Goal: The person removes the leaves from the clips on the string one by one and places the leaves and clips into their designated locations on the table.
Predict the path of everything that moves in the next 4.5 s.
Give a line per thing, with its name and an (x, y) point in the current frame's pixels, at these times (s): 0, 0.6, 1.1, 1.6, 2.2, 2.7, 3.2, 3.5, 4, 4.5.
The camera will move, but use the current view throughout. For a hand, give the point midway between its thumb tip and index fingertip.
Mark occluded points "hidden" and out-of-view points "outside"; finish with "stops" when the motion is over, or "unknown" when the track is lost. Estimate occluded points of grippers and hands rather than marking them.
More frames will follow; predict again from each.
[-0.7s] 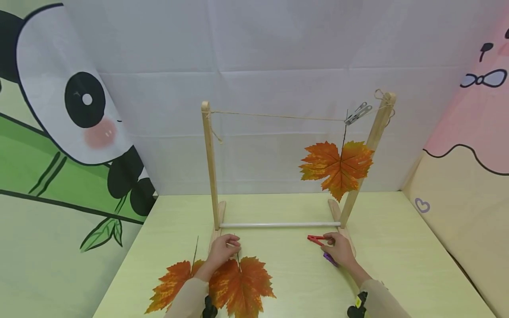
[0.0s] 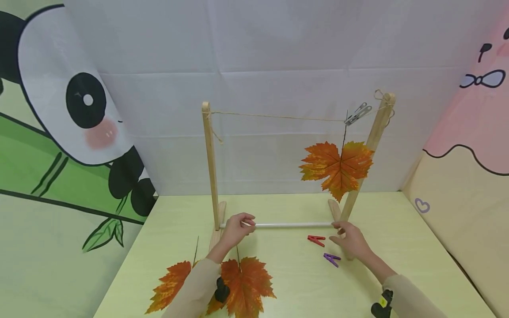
left hand: (249, 223) (266, 208) (277, 194) (289, 184) (318, 163) (336, 141) (339, 140) stops
right hand: (323, 230) (328, 218) (328, 204) (332, 176) (340, 129) (339, 109) (345, 99) (351, 99) (358, 102) (356, 110)

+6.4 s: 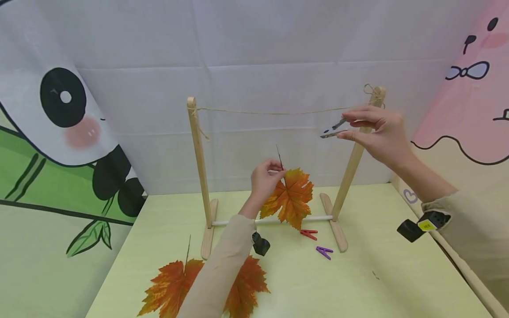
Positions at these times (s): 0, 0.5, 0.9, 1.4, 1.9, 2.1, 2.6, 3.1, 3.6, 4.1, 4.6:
orange maple leaf: (289, 196) (275, 206) (269, 214) (266, 225) (263, 239) (261, 243) (259, 256) (255, 269) (254, 277) stops
gray clothespin: (335, 129) (329, 145) (325, 155) (323, 168) (325, 183) (323, 189) (323, 204) (319, 217) (319, 228) (319, 242) (319, 252)
left hand: (277, 170) (264, 179) (258, 186) (255, 196) (252, 208) (251, 211) (248, 221) (245, 233) (245, 240) (245, 247) (244, 247)
right hand: (334, 127) (326, 144) (323, 153) (321, 167) (320, 182) (320, 187) (320, 202) (315, 215) (314, 225) (313, 238) (312, 248)

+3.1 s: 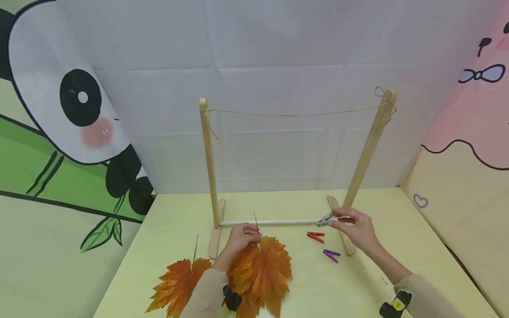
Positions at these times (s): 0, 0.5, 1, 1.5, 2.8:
orange maple leaf: (262, 269) (261, 278) stops
gray clothespin: (328, 219) (326, 230) (327, 244) (327, 254) (321, 271)
left hand: (253, 233) (252, 240) stops
right hand: (323, 217) (321, 227) (321, 240) (320, 250) (315, 270)

